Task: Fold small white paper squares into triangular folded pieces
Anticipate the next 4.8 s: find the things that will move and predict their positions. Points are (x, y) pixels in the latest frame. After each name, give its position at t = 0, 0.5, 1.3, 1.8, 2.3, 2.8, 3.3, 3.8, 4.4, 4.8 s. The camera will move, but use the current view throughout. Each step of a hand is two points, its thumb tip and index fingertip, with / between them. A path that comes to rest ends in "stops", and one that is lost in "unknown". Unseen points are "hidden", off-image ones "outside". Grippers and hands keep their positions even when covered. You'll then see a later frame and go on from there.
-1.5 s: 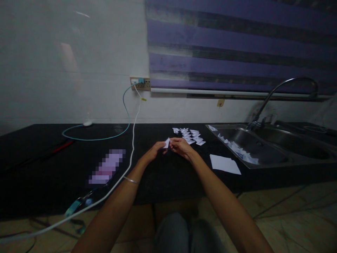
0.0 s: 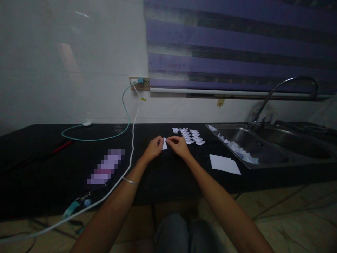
left hand: (164, 139)/(163, 144) (166, 139)/(164, 145) (169, 147)/(167, 153) (168, 142)/(166, 150) unknown

